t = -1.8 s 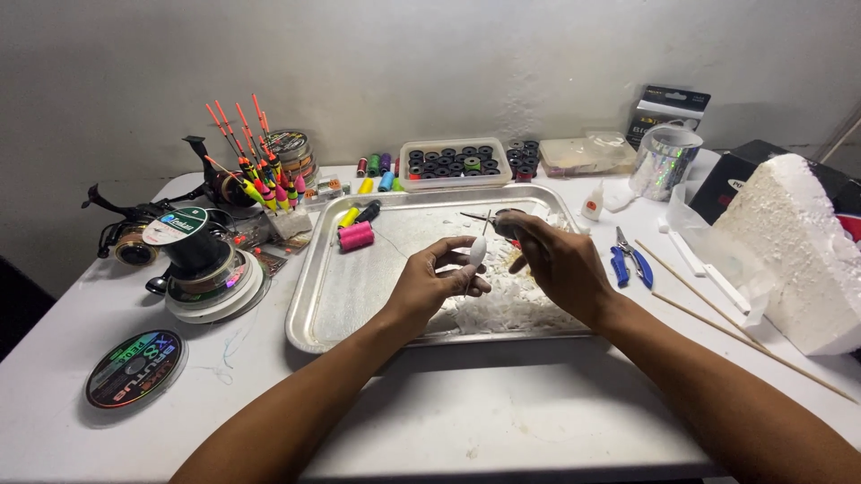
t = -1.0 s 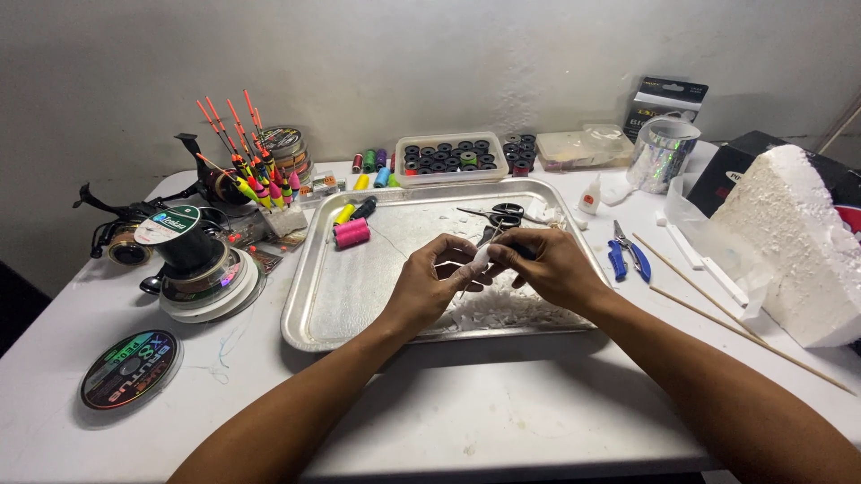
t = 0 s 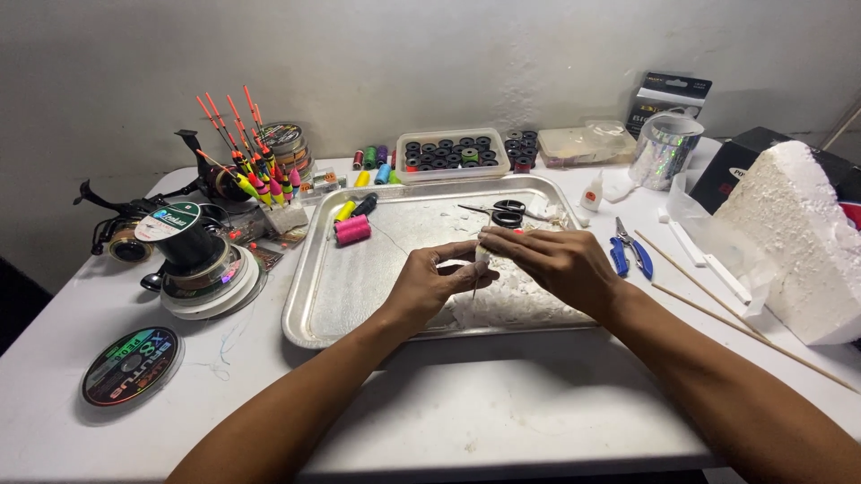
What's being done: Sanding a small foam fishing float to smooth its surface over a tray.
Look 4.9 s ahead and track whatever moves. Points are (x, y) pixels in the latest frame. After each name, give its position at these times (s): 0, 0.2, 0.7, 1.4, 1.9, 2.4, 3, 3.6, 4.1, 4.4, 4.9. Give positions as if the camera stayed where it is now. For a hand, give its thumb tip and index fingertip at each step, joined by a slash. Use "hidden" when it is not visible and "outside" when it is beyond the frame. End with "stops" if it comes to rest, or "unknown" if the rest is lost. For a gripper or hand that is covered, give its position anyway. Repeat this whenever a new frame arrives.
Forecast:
small piece of sandpaper: (488, 242) (482, 264) (478, 271) (479, 272) (493, 252) (487, 243) (473, 267) (481, 251) (481, 244) (480, 247) (475, 261)
left hand: (490, 265)/(491, 245) (490, 269)/(491, 247) (481, 269)/(481, 243) (482, 271)/(482, 239) (473, 260)/(475, 229) (469, 255)/(473, 229) (474, 262)/(479, 248) (470, 252)/(479, 242) stops
right hand: (507, 248)/(480, 239) (509, 258)/(480, 251) (500, 268)/(473, 258) (502, 265)/(473, 259) (519, 254)/(493, 247) (508, 245)/(483, 237) (499, 262)/(471, 256) (505, 251)/(476, 241) (508, 244)/(479, 234) (509, 252)/(480, 240) (502, 259)/(474, 245)

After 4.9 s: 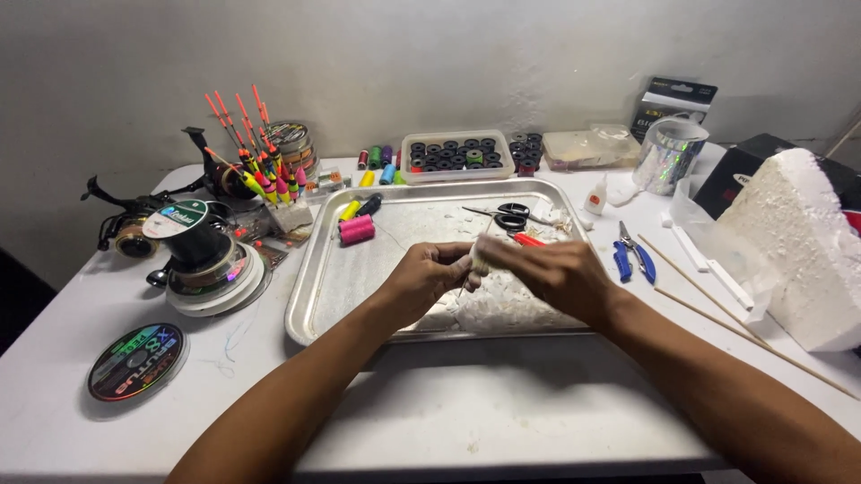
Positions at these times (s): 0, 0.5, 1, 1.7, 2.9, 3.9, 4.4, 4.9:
white foam float on a thin stick: (475, 258) (479, 263) (478, 265) (481, 255) (475, 248) (479, 244) stops
small piece of sandpaper: (482, 263) (484, 266) (482, 268) (487, 252) (483, 288) (499, 252) (503, 242) (497, 248)
left hand: (473, 258)/(485, 250) (477, 264)/(489, 255) (476, 260)/(486, 252) (476, 260)/(486, 249) (470, 254)/(480, 240) (477, 246)/(472, 227) stops
right hand: (509, 262)/(481, 248) (509, 265)/(480, 257) (512, 267)/(484, 258) (516, 258)/(487, 247) (504, 287)/(474, 281) (502, 264)/(500, 266) (506, 251)/(503, 252) (507, 257)/(502, 260)

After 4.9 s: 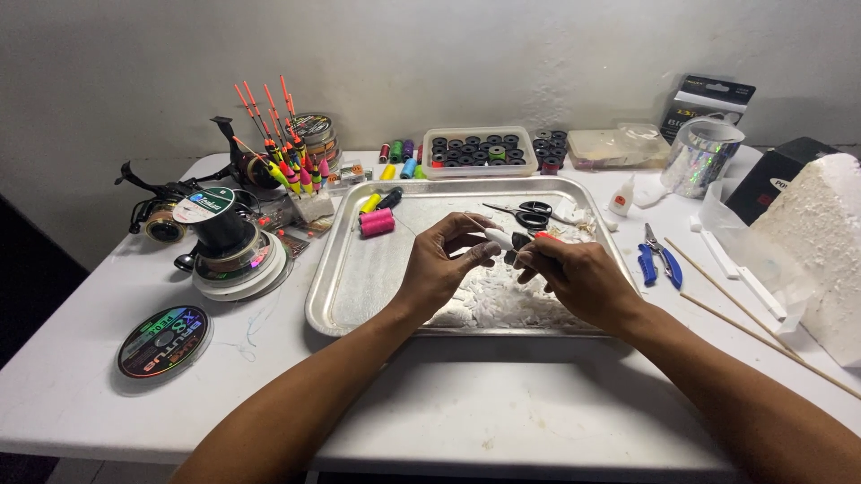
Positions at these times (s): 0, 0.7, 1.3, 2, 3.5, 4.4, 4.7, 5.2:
white foam float on a thin stick: (498, 238) (496, 239) (501, 235) (496, 255) (500, 247) (500, 256) stops
left hand: (499, 245)/(491, 225) (501, 247)/(496, 227) (445, 200)/(443, 216) (485, 255)/(489, 250) (483, 250)/(488, 237) (499, 271)/(502, 245) (496, 265)/(498, 246) (502, 265)/(502, 250)

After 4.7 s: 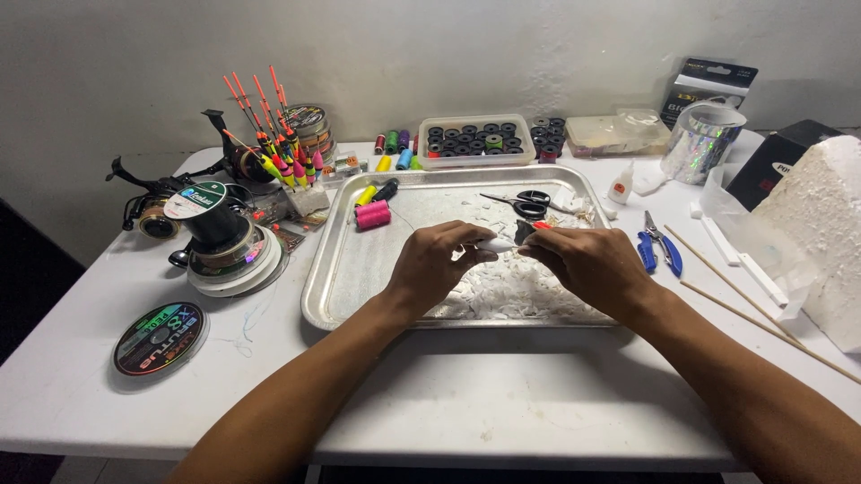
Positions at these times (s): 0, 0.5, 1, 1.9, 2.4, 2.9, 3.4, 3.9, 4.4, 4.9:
small piece of sandpaper: (523, 233) (525, 228) (551, 202) (504, 247) (499, 258) (496, 258) (499, 243) (498, 240) (498, 242) (494, 249)
left hand: (493, 255)/(494, 236) (499, 255)/(499, 240) (491, 248)/(496, 225) (498, 259)/(500, 235) (493, 246)/(505, 238) (492, 242)/(507, 240) (488, 240)/(502, 238) stops
right hand: (531, 248)/(531, 248) (530, 245)/(527, 241) (557, 210)/(556, 198) (527, 243)/(502, 239) (525, 255)/(497, 249) (525, 254)/(497, 243) (528, 246)/(500, 233) (524, 247)/(500, 235) (523, 252)/(497, 241) (515, 268)/(499, 266)

